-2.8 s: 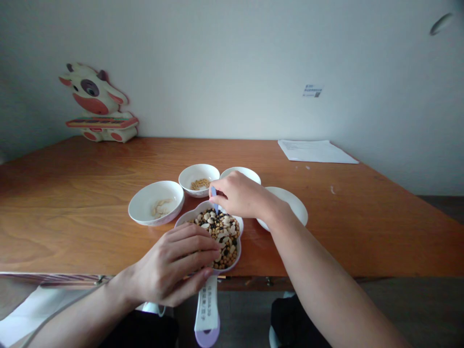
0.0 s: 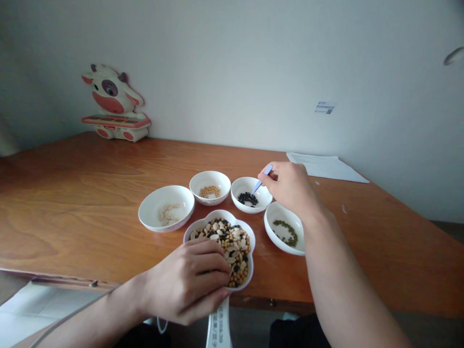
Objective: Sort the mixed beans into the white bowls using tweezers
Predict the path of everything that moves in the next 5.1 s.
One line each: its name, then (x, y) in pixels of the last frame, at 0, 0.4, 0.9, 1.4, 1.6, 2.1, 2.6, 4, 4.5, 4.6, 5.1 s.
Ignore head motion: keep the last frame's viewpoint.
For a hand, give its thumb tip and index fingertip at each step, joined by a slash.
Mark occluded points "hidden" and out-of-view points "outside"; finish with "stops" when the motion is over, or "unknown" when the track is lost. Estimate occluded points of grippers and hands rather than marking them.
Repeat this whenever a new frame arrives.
small lavender tweezers: (262, 178) (256, 182) (232, 206) (233, 200) (232, 204) (230, 208) (228, 210) (257, 181) (228, 203) (227, 205) (226, 207)
left hand: (228, 289)/(235, 290) (226, 279)/(235, 280) (226, 277)/(234, 280) (226, 277)/(234, 283) (227, 274)/(235, 282) (227, 277)/(235, 285) stops
right hand: (263, 175)/(260, 180) (256, 177)/(254, 181) (231, 202)/(231, 209) (231, 198)/(230, 203) (231, 199)/(233, 206) (229, 206)/(229, 212) (226, 208)/(230, 216) (256, 177)/(255, 182) (226, 201)/(225, 207) (227, 201)/(228, 210) (225, 202)/(235, 215)

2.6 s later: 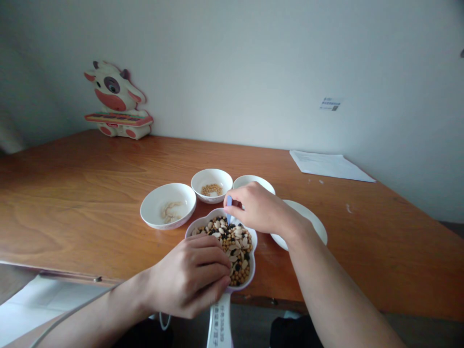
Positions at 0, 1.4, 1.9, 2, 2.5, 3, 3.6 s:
small lavender tweezers: (229, 209) (260, 179) (229, 201) (229, 203) (227, 205) stops
right hand: (227, 206)/(232, 215) (258, 175)/(257, 181) (227, 199)/(227, 206) (228, 200)/(229, 208) (227, 201)/(236, 213) (225, 201)/(234, 214) (226, 201)/(231, 212)

